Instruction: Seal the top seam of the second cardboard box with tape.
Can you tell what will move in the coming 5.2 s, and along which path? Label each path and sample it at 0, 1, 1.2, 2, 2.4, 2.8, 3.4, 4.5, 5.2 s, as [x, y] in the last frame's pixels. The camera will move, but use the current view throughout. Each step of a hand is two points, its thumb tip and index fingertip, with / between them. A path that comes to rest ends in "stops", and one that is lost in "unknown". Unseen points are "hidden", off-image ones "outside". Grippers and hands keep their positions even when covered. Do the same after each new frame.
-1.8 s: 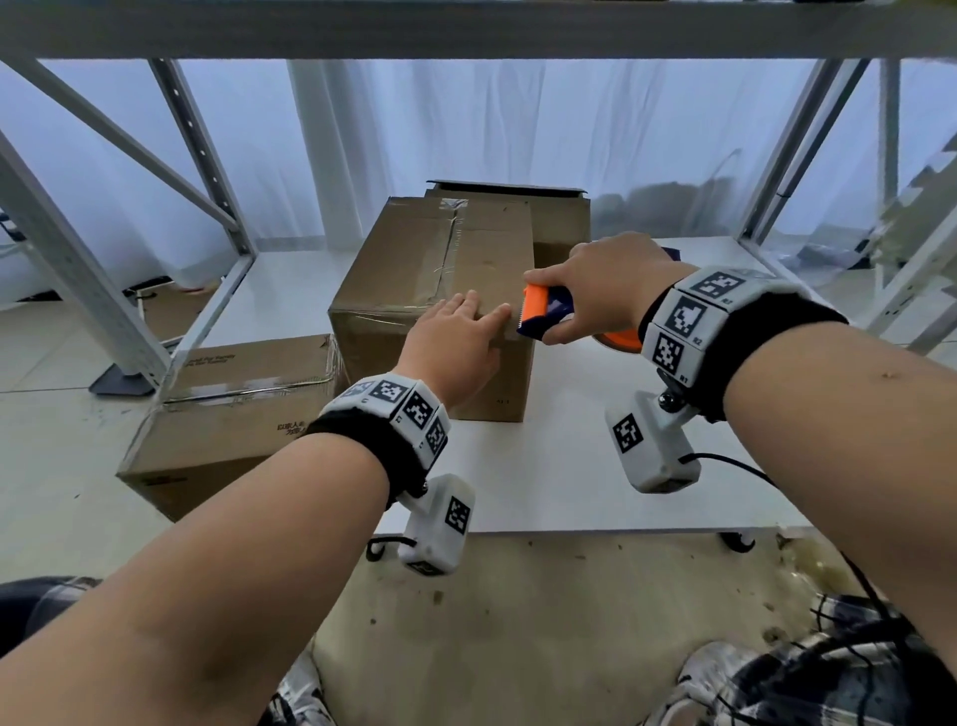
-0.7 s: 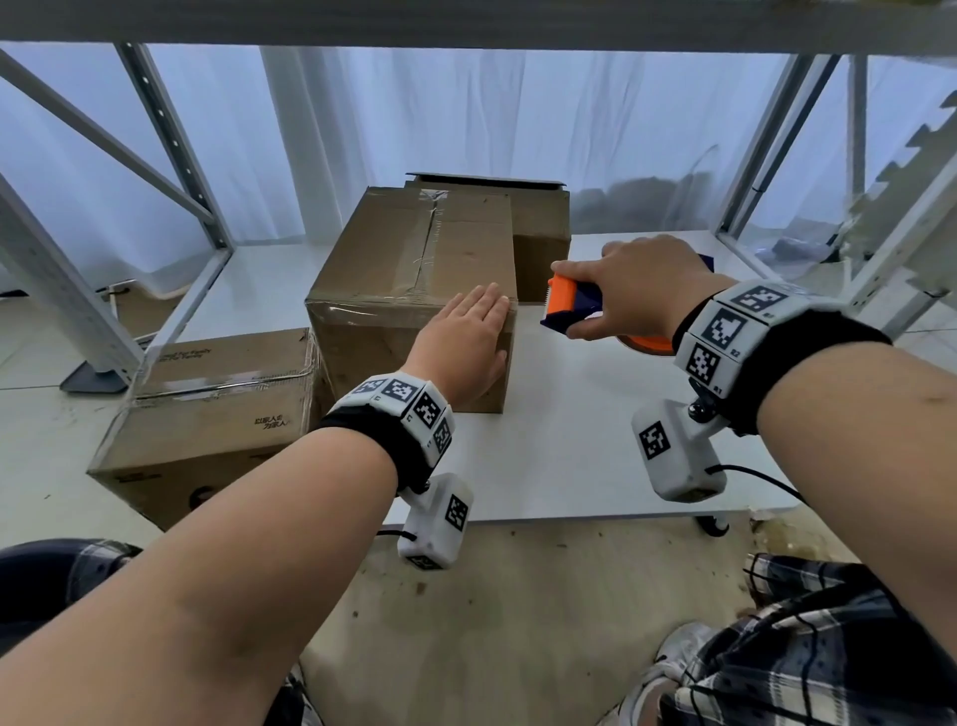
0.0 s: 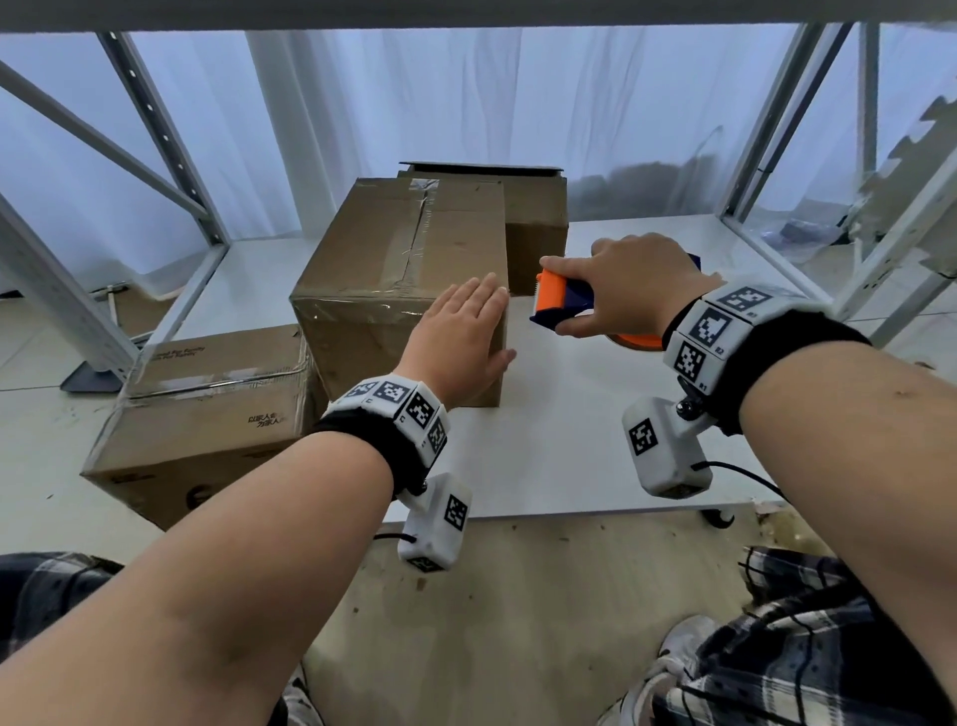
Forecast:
orange and blue tape dispenser: [601, 302] [658, 342] [639, 342] [591, 362] [624, 377] [653, 374] [612, 386] [630, 389] [630, 389]
left hand: [515, 344]/[508, 278] [500, 328]/[510, 276] [490, 331]/[502, 278] [483, 351]/[499, 288] [495, 348]/[512, 287] [482, 347]/[493, 286] [482, 342]/[493, 289] [481, 327]/[496, 275] [484, 327]/[495, 275]
right hand: [554, 320]/[542, 252] [611, 357]/[601, 288] [596, 357]/[584, 291] [550, 371]/[543, 318] [583, 382]/[579, 320] [608, 391]/[606, 342] [567, 354]/[602, 354] [536, 324]/[543, 323] [523, 362]/[524, 363]

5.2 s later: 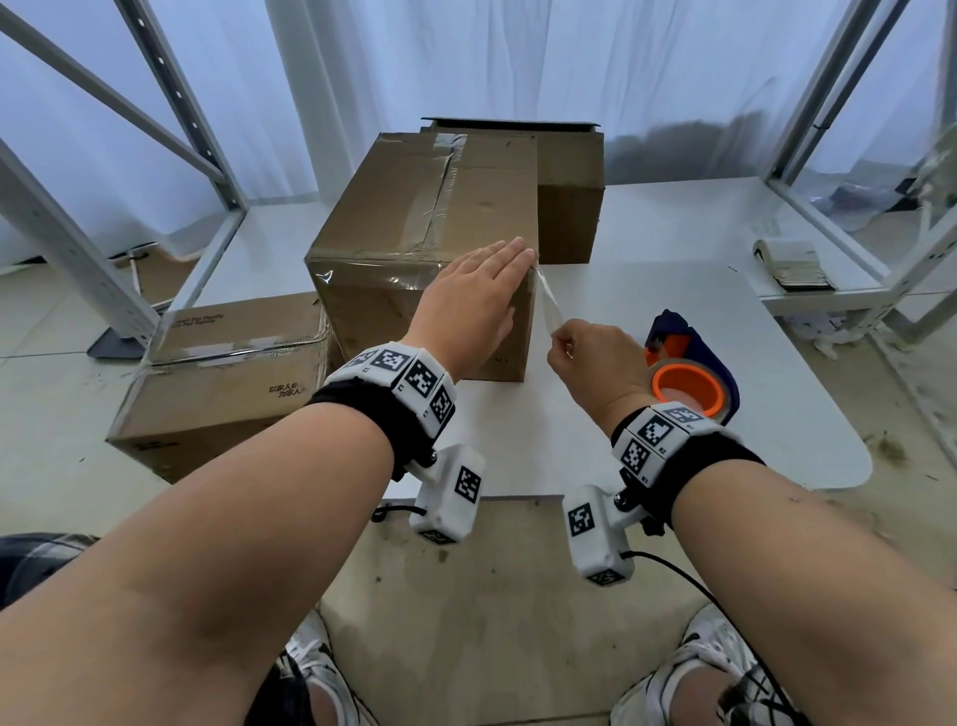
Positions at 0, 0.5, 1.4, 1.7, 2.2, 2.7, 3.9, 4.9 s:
large taped cardboard box: [432, 249] [432, 249] [435, 250] [465, 250] [470, 250] [474, 259] [458, 261] [444, 257]
left hand: [516, 296]/[530, 238] [517, 295]/[531, 237] [406, 320]/[391, 237] [392, 250]/[407, 251] [386, 290]/[392, 254] [353, 289]/[378, 259] [477, 280]/[476, 246] [515, 273]/[508, 237]
right hand: [556, 334]/[557, 336] [532, 340]/[535, 342] [462, 257]/[449, 231] [437, 257]/[434, 256] [424, 285]/[435, 258] [422, 284]/[423, 271] [497, 238]/[488, 230] [557, 243]/[530, 236]

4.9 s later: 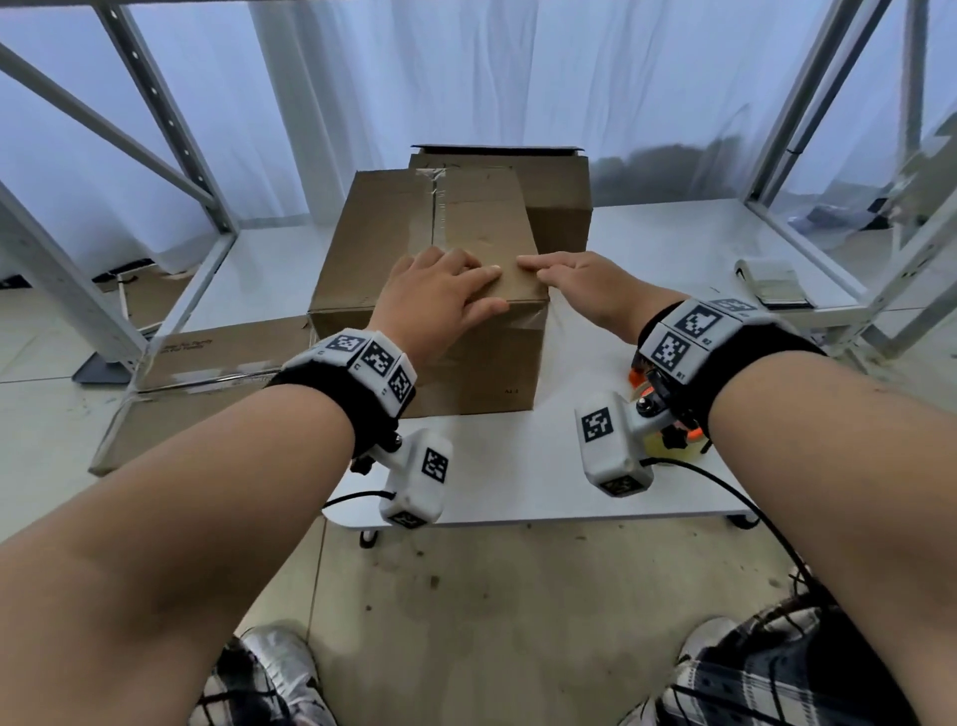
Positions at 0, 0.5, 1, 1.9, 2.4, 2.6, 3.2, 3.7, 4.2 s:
large taped cardboard box: [432, 284] [430, 285] [430, 285] [427, 288] [425, 288] [425, 288] [425, 288] [430, 289] [416, 304]
left hand: [501, 300]/[495, 264] [524, 314]/[498, 282] [519, 319]/[496, 280] [498, 311]/[494, 268] [496, 312]/[494, 270] [496, 312]/[494, 270] [490, 309]/[490, 277] [391, 329]/[369, 271] [376, 344]/[369, 302]
right hand: [542, 271]/[516, 263] [572, 302]/[544, 290] [556, 320]/[542, 315] [524, 316]/[509, 272] [509, 342]/[516, 281] [511, 367]/[516, 291] [518, 313]/[512, 269] [518, 334]/[510, 275] [513, 277]/[532, 250]

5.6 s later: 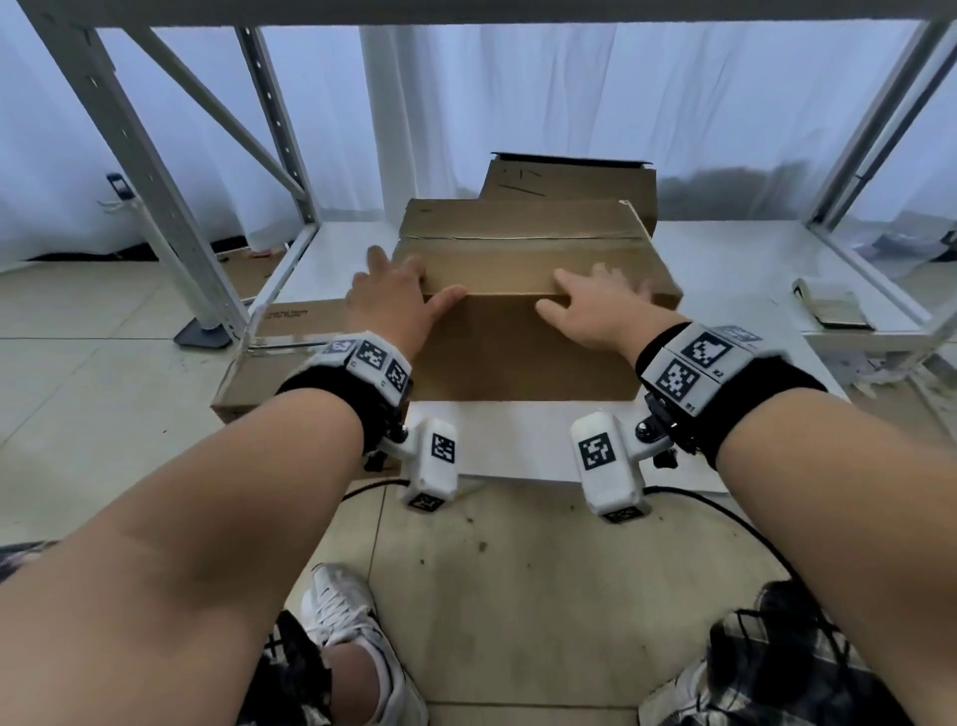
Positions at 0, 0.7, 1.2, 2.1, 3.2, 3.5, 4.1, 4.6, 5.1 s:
orange and blue tape dispenser: [707, 329] [707, 329] [707, 329] [707, 329] [701, 151] [613, 178] [589, 195] [558, 210] [575, 231]
large taped cardboard box: [526, 293] [548, 297] [530, 300] [533, 287] [568, 278] stops
left hand: [461, 288]/[419, 284] [442, 279]/[439, 271] [490, 295]/[474, 329] [600, 326]/[572, 272] [663, 204]/[626, 173] [589, 231]/[583, 194] [523, 181]/[525, 206] [503, 213]/[497, 221] [442, 235]/[437, 240]
right hand: [542, 304]/[559, 280] [537, 307]/[530, 289] [577, 286]/[593, 256] [644, 280]/[648, 240] [686, 193]/[707, 150] [586, 226]/[609, 145] [610, 230]/[587, 125] [574, 246]/[547, 146] [538, 265]/[529, 182]

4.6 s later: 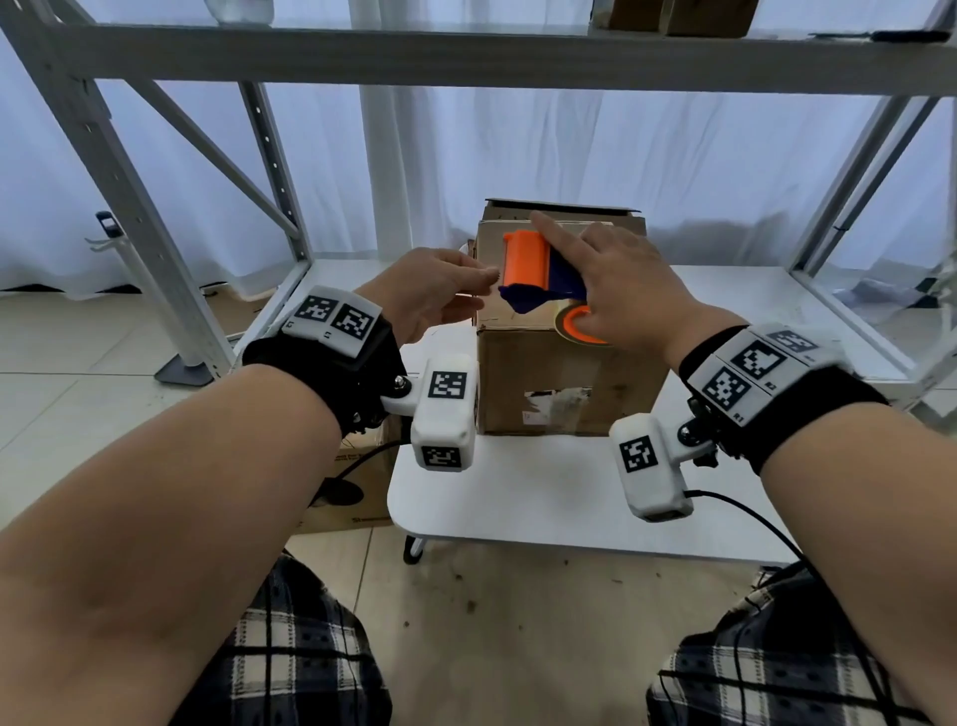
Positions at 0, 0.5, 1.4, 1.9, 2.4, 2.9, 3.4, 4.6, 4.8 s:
orange and blue tape dispenser: [556, 286] [574, 309] [554, 302] [544, 309] [546, 314] stops
left hand: [497, 273]/[492, 280] [436, 291]/[431, 297] [451, 312]/[424, 329] [449, 329]/[424, 348] [463, 340]/[443, 369] [479, 351]/[469, 379] [476, 352]/[478, 360] [456, 351]/[466, 325] [474, 370]/[478, 312]
right hand: [568, 305]/[542, 209] [533, 327]/[524, 243] [516, 324]/[502, 267] [508, 329]/[497, 280] stops

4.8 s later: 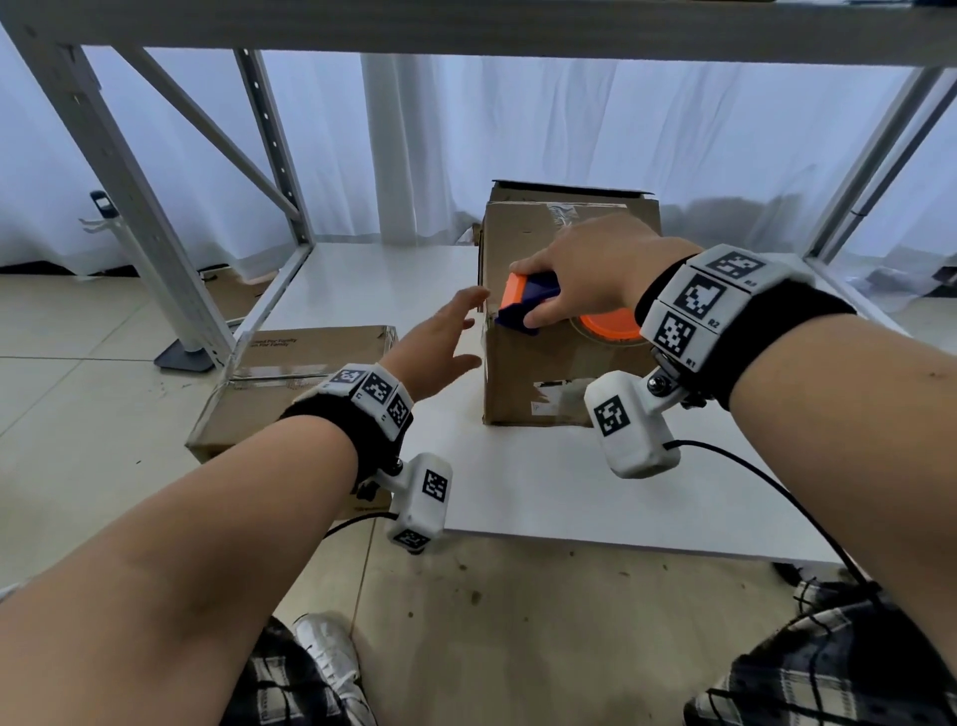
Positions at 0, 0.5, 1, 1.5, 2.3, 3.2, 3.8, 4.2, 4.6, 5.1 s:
orange and blue tape dispenser: [568, 304] [568, 300] [568, 303] [565, 303] [568, 304] [630, 301] [627, 308] [576, 305] [620, 300] [633, 313]
large taped cardboard box: [568, 316] [568, 316] [568, 316] [568, 316] [568, 316] [584, 310] [587, 312] [557, 309] [573, 312] [572, 313]
left hand: [482, 358]/[487, 297] [485, 335]/[496, 315] [482, 341]/[492, 328] [495, 334]/[488, 302] [502, 364]/[498, 293] [492, 315]/[499, 294] [538, 309]/[543, 298] [490, 299]/[483, 314] [510, 300]/[507, 309] [555, 341]/[554, 295]
right hand: [520, 317]/[508, 262] [519, 316]/[506, 263] [516, 316]/[505, 263] [517, 315]/[506, 262] [516, 318]/[503, 265] [585, 321]/[562, 257] [586, 326]/[566, 264] [540, 320]/[529, 270] [578, 316]/[565, 264] [587, 330]/[574, 270]

